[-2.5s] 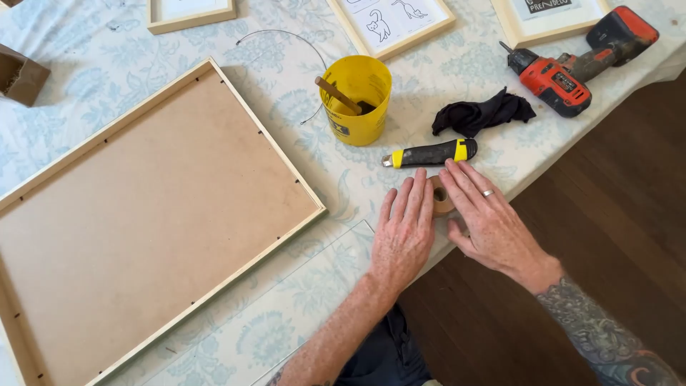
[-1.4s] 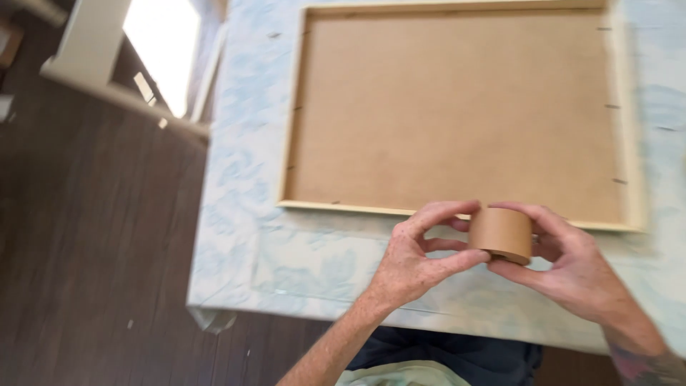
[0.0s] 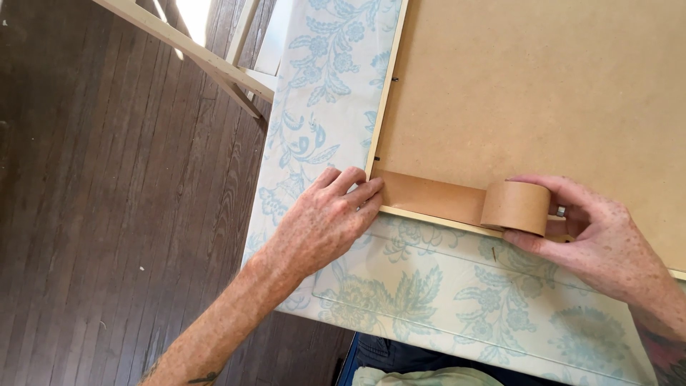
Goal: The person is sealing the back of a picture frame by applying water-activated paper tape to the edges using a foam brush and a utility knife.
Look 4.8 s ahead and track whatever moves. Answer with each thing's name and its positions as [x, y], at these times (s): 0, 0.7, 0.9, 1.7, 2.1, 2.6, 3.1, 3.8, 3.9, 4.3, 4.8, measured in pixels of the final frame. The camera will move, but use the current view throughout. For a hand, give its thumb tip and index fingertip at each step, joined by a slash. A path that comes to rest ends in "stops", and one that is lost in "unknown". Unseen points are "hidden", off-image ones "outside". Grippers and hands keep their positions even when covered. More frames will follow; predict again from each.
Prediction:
roll of brown paper tape: [516, 208] [512, 208] [512, 207] [598, 227] outside outside outside outside outside outside outside
left hand: [364, 202]/[373, 196] [365, 204]/[370, 197] [368, 207]/[371, 198] [387, 214]/[387, 207] [363, 220]/[367, 201] [351, 209]/[356, 198] [352, 217]/[354, 202] [356, 220]/[359, 203] [376, 227]/[370, 204] [433, 212]/[416, 198] outside
right hand: [516, 246]/[515, 184] [510, 245]/[508, 187] [509, 243]/[507, 187] [590, 260]/[600, 206] outside outside outside outside outside outside outside

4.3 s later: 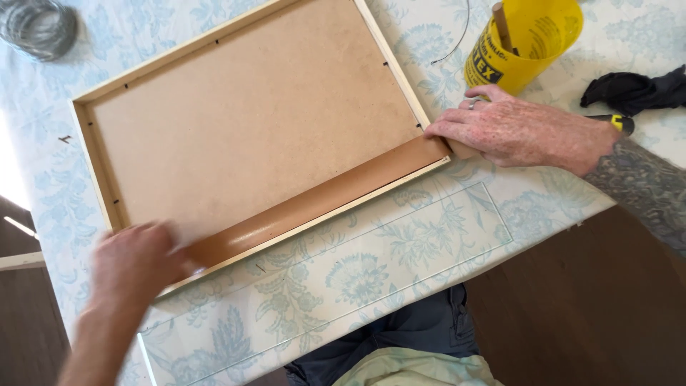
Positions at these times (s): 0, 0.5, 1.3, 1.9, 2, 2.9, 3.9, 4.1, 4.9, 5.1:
roll of brown paper tape: [463, 146] [457, 139] [497, 126] [481, 138] [481, 138] [489, 133] stops
left hand: [195, 264]/[170, 264] [426, 152]/[415, 134] [444, 150]/[441, 155] [501, 251]/[495, 244] [500, 253]/[493, 244] [543, 227]/[538, 198] [538, 185]/[524, 176] [543, 197]/[525, 172] [543, 200]/[526, 178] [539, 199]/[524, 180]
right hand: [483, 144]/[425, 133] [476, 149]/[429, 125] [509, 141]/[484, 108] [507, 135]/[496, 112] [486, 146]/[489, 103] [547, 221]/[553, 200] [557, 186]/[553, 180] [557, 185]/[552, 179] [556, 191]/[559, 182] [556, 193]/[562, 182]

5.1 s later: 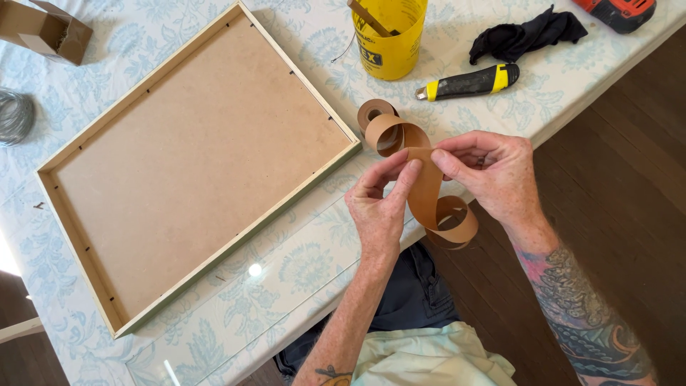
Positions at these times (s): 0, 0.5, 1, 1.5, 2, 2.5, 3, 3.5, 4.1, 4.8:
left hand: [421, 164]/[406, 151] [421, 160]/[413, 154] [425, 163]/[414, 152] [413, 160]/[402, 152] [429, 165]/[418, 157] [407, 162]/[397, 154] [404, 164]/[402, 162] [419, 169]/[424, 169] [402, 169]/[413, 170] [417, 185]/[418, 181]
right hand: [434, 155]/[440, 145] [437, 158]/[438, 150] [438, 158]/[442, 150] [438, 166]/[436, 148] [426, 158]/[428, 149] [478, 166]/[477, 158] [433, 165]/[434, 158] [430, 168]/[429, 162] [429, 173]/[431, 170] [456, 169]/[455, 172]

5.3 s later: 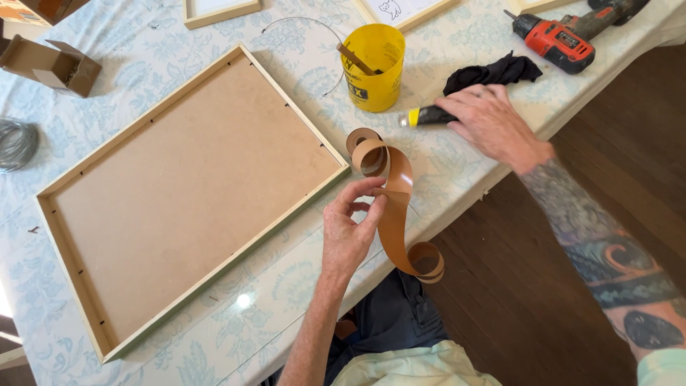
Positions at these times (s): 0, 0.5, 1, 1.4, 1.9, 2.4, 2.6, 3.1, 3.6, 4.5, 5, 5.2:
strip of brown paper tape: hidden hidden hidden hidden hidden hidden hidden hidden hidden [398, 209] [391, 221] [393, 219]
black and yellow utility knife: [437, 114] [481, 148] [489, 183] [499, 181] [477, 185] [480, 185] [478, 175] [474, 171] [482, 172] [462, 144] [478, 152] [478, 152]
left hand: [384, 198]/[385, 180] [382, 191]/[381, 176] [395, 193]/[381, 166] [391, 192]/[383, 170] [396, 194]/[389, 172] [405, 186]/[394, 167] [418, 191]/[404, 166] [419, 192]/[415, 178] [419, 196]/[416, 182] [372, 165]/[377, 142] [346, 185]/[354, 176] [354, 191]/[360, 183]
right hand: [453, 126]/[442, 108] [488, 176]/[481, 132] [507, 171]/[478, 165] [505, 196]/[495, 169] [487, 192]/[468, 171] [490, 196]/[471, 174] [487, 184]/[472, 159] [482, 184]/[469, 155] [491, 184]/[477, 157] [458, 158]/[453, 132] [394, 149]/[392, 137] [379, 124]/[377, 119]

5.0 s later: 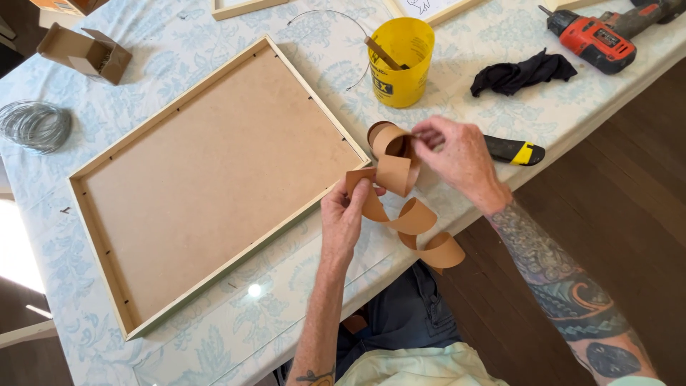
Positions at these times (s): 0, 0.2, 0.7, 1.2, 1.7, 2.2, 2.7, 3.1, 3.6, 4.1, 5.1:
roll of brown paper tape: [384, 137] [384, 134] [382, 141] [382, 145] [384, 147] [383, 153] [389, 149] [387, 142] [382, 146] stops
strip of brown paper tape: [407, 218] [409, 216] [417, 223] [427, 252] [424, 255] [422, 260] [413, 270] [404, 273] [366, 282] [344, 297] [329, 303]
left hand: [364, 180]/[372, 171] [371, 186]/[378, 178] [379, 189]/[390, 177] [387, 215]/[396, 198] [384, 219]/[392, 201] [393, 224]/[400, 200] [392, 231]/[400, 205] [399, 249]/[400, 211] [337, 223]/[340, 196] [275, 258]/[297, 256] [207, 221]/[200, 213]
right hand: [414, 146]/[412, 133] [400, 120]/[398, 115] [396, 112]/[379, 110] [377, 118]/[365, 119] [380, 121]/[373, 123] [395, 150]/[358, 149] [383, 145]/[367, 150] [393, 117]/[375, 116] [399, 183]/[384, 166] [324, 263]/[304, 232] outside

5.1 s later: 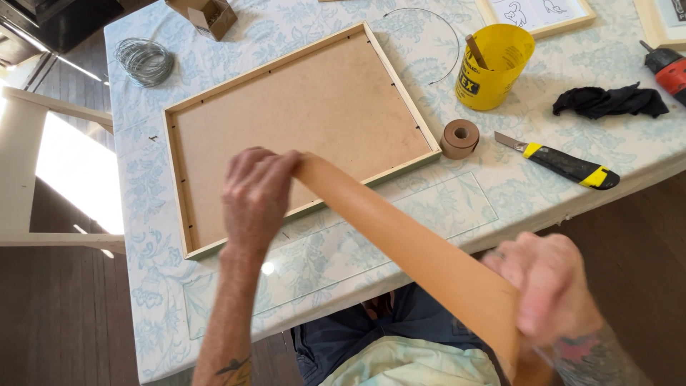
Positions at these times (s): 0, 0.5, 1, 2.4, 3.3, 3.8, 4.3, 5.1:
strip of brown paper tape: [413, 247] [327, 267] [401, 233] [341, 263] [336, 292] [337, 254] [369, 232] [369, 232]
foam brush with wooden handle: [476, 53] [476, 53] [476, 53] [476, 53] [476, 53] [476, 53] [476, 53] [513, 48]
yellow plastic cup: [493, 66] [493, 66] [493, 66] [493, 66] [493, 66] [493, 66] [493, 66] [503, 78]
left hand: [298, 163]/[297, 153] [120, 247]/[113, 249] [333, 382]/[338, 358] [139, 282]/[140, 280] [196, 307]/[197, 307] [180, 315]/[195, 293] [479, 122]/[424, 67] [492, 106]/[489, 42]
right hand: [516, 341]/[523, 329] [547, 282]/[545, 281] [430, 140]/[430, 117] [515, 253]/[504, 223] [458, 281]/[440, 268] [449, 210]/[444, 183] [494, 50]/[493, 43] [505, 45]/[536, 46]

